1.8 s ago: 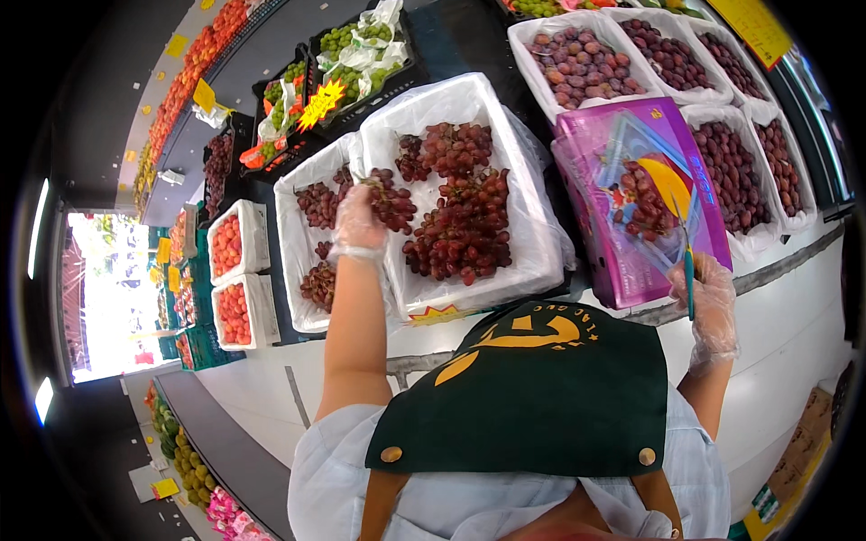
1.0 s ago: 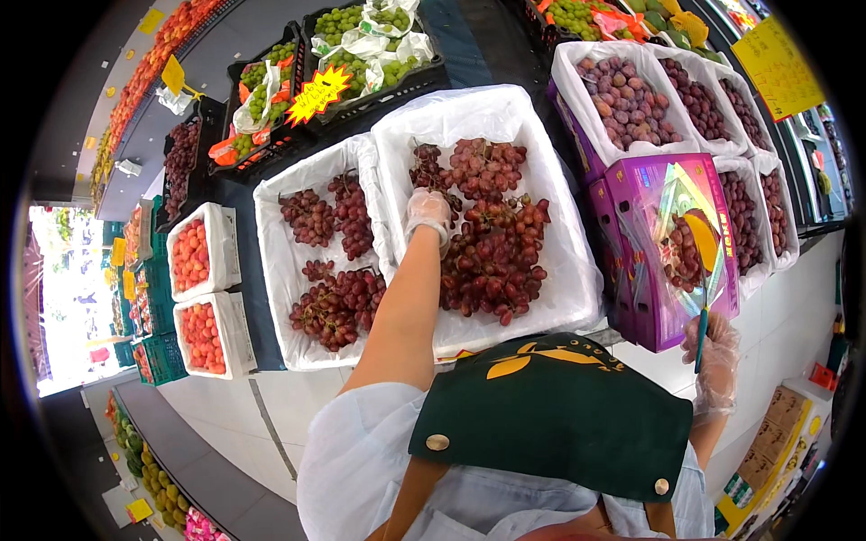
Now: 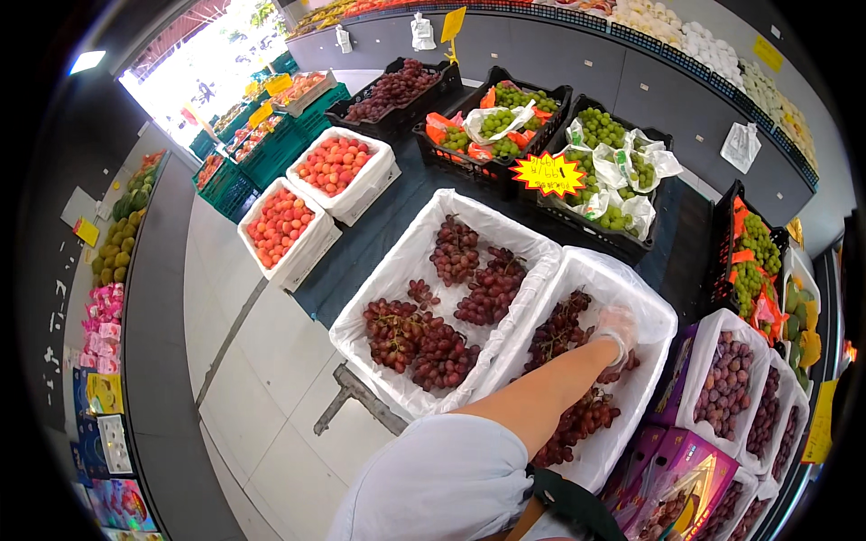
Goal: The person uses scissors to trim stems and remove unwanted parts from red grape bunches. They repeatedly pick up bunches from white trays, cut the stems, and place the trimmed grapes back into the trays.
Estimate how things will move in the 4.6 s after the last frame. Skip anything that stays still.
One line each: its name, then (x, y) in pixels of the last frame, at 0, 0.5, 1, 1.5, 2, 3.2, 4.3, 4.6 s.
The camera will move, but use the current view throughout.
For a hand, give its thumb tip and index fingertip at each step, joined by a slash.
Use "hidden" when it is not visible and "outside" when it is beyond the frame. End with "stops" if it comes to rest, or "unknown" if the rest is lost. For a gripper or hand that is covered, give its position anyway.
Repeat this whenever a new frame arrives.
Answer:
yellow and teal scissors: hidden hidden hidden (663, 538) outside outside outside outside
large red grape bunch: (620, 354) (618, 361) (620, 362) (616, 372) (624, 428) (663, 479) (701, 538) (702, 528)
left hand: (625, 337)/(624, 329) (629, 342)/(631, 329) (629, 341)/(622, 331) (620, 350)/(622, 344) (613, 349)/(648, 339) (675, 403)/(712, 399) (729, 500)/(747, 456) (720, 496)/(726, 470)
right hand: (657, 530)/(656, 536) (660, 526)/(659, 533) (660, 525)/(659, 534) (648, 539)/outside outside outside outside outside

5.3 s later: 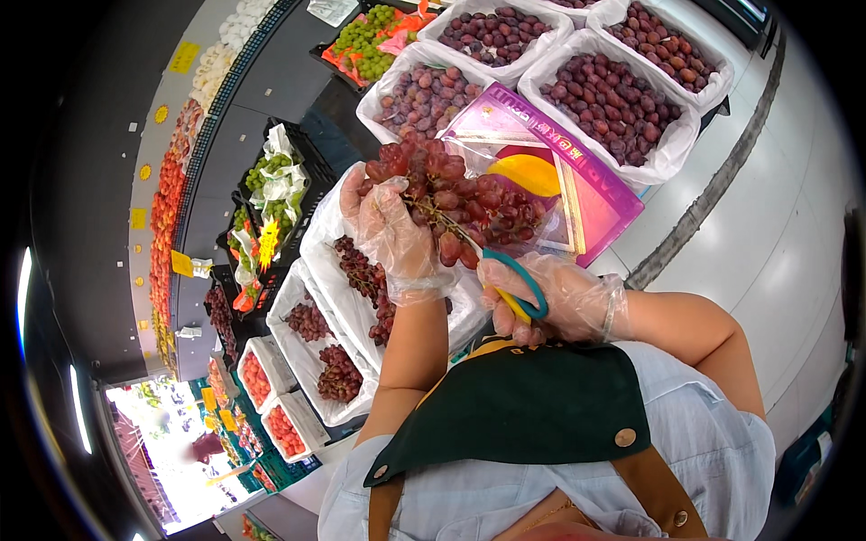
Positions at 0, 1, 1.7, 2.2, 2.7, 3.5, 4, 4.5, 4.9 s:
yellow and teal scissors: (489, 257) (498, 229) (496, 237) (500, 209) (510, 180) (457, 171) (459, 165) (500, 171) (504, 199)
large red grape bunch: (436, 196) (431, 206) (422, 209) (422, 210) (426, 213) (432, 218) (424, 212) (409, 213) (412, 214)
left hand: (382, 190)/(375, 176) (358, 205)/(344, 184) (357, 205)/(345, 188) (373, 195)/(390, 196) (379, 188)/(383, 187) (382, 183)/(391, 184) (375, 184)/(384, 182) (344, 193)/(349, 186) (349, 194)/(363, 191)
right hand: (484, 258)/(494, 304) (510, 259)/(535, 230) (500, 276)/(526, 247) (541, 223)/(540, 193) (564, 183)/(541, 155) (504, 133)/(466, 131) (501, 108)/(476, 109) (559, 153)/(542, 139) (561, 210)/(559, 179)

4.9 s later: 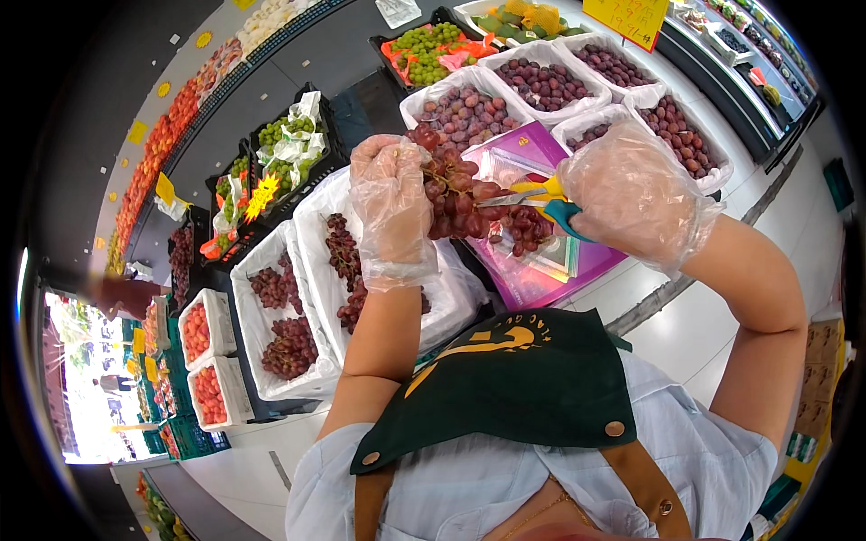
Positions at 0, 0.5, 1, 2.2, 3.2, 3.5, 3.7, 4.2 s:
yellow and teal scissors: (544, 196) (543, 206) (526, 178) (511, 196) (503, 191) (499, 190) (507, 190) (519, 209)
large red grape bunch: (455, 189) (455, 190) (460, 191) (458, 197) (447, 214) (446, 217) (449, 214) (442, 207)
left hand: (409, 151)/(418, 155) (402, 159)/(402, 152) (409, 156)/(418, 158) (412, 160)/(406, 152) (376, 177)/(404, 196) (375, 174)/(397, 188) (381, 169)/(400, 177) (376, 171)/(397, 181)
right hand: (586, 216)/(591, 193) (580, 227)/(591, 204) (540, 214)/(570, 182) (524, 235)/(543, 207) (519, 224)/(549, 196) (516, 222)/(542, 199) (526, 225)/(557, 199) (531, 250)/(569, 220)

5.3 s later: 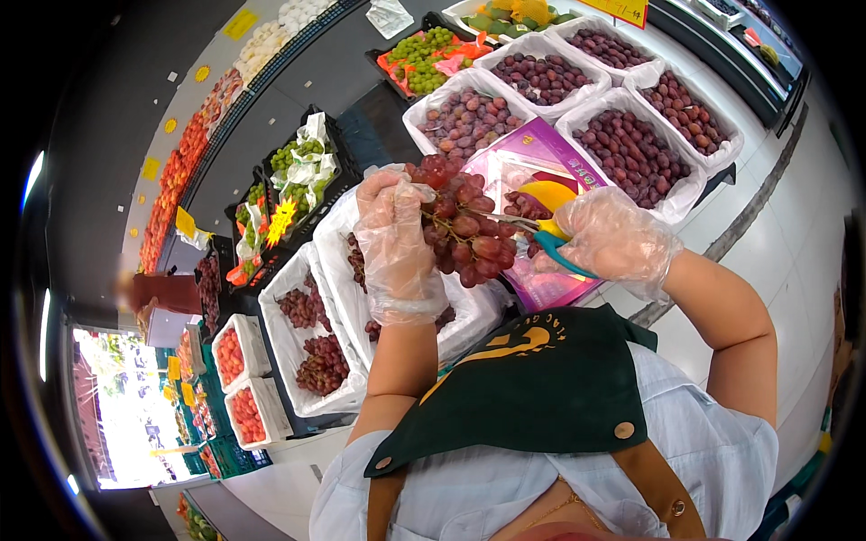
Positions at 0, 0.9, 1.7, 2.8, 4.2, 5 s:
yellow and teal scissors: (541, 227) (548, 238) (553, 237) (500, 268) (372, 243) (386, 264)
large red grape bunch: (464, 220) (456, 235) (303, 286) (262, 292) (293, 227) (289, 226)
left hand: (411, 188)/(427, 200) (405, 203)/(417, 212) (258, 285)/(278, 254) (225, 295)/(252, 240) (239, 217)/(311, 153) (234, 215)/(294, 157)
right hand: (543, 268)/(577, 236) (546, 253)/(563, 281) (554, 256)/(573, 276) (492, 288)/(511, 299) (371, 296)/(420, 253) (389, 313)/(431, 281)

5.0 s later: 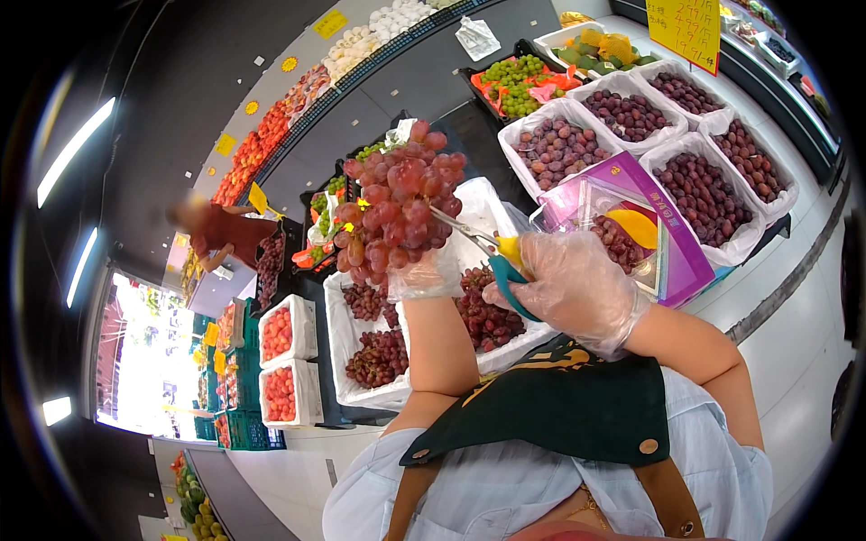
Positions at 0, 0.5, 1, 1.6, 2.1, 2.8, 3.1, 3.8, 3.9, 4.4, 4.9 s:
yellow and teal scissors: (498, 249) (484, 270) (480, 279) (559, 272) (602, 268) (622, 253) (603, 271) (597, 225) (596, 221) (618, 199) (657, 211)
large red grape bunch: (399, 203) (393, 205) (398, 207) (479, 199) (542, 202) (496, 206) (504, 208) (513, 213) (517, 211) (556, 198) (534, 181)
left hand: (349, 178)/(413, 141) (348, 194)/(403, 152) (356, 194)/(406, 154) (445, 159)/(496, 137) (530, 152)/(570, 150) (519, 171)/(518, 159) (485, 167)/(510, 155) (471, 195)/(487, 173) (472, 191)/(486, 169) (505, 159)/(518, 155) (482, 150)/(502, 158)
right hand: (494, 294)/(534, 274) (487, 310)/(524, 286) (476, 318)/(496, 317) (549, 294)/(557, 312) (595, 280)/(597, 306) (616, 270)/(618, 298) (600, 296)/(615, 297) (604, 261)/(628, 234) (603, 257)/(630, 232) (632, 220)/(655, 200) (684, 227)/(693, 220)

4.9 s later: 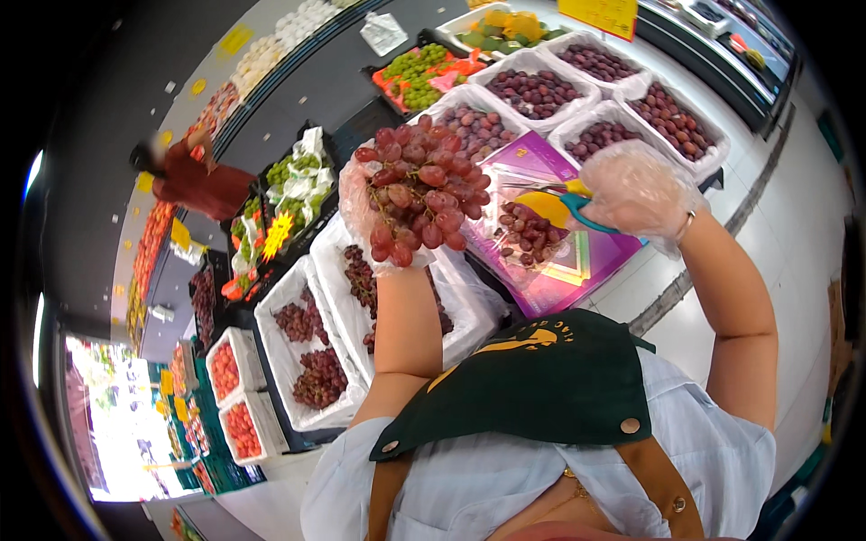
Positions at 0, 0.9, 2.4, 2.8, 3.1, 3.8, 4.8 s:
yellow and teal scissors: (566, 192) (563, 228) (521, 252) (526, 261) (509, 252) (508, 250) (509, 245)
large red grape bunch: (422, 187) (381, 200) (388, 243) (381, 248) (388, 245) (388, 232) (405, 229)
left hand: (361, 165)/(386, 168) (353, 173)/(380, 173) (367, 236)/(393, 223) (365, 244)/(392, 228) (370, 238)/(397, 220) (376, 219)/(404, 199) (395, 205)/(428, 186)
right hand: (598, 204)/(608, 195) (563, 259)/(594, 242) (528, 297)/(551, 267) (529, 303)/(553, 270) (516, 290)/(548, 259) (511, 287)/(540, 266) (511, 276)/(544, 257)

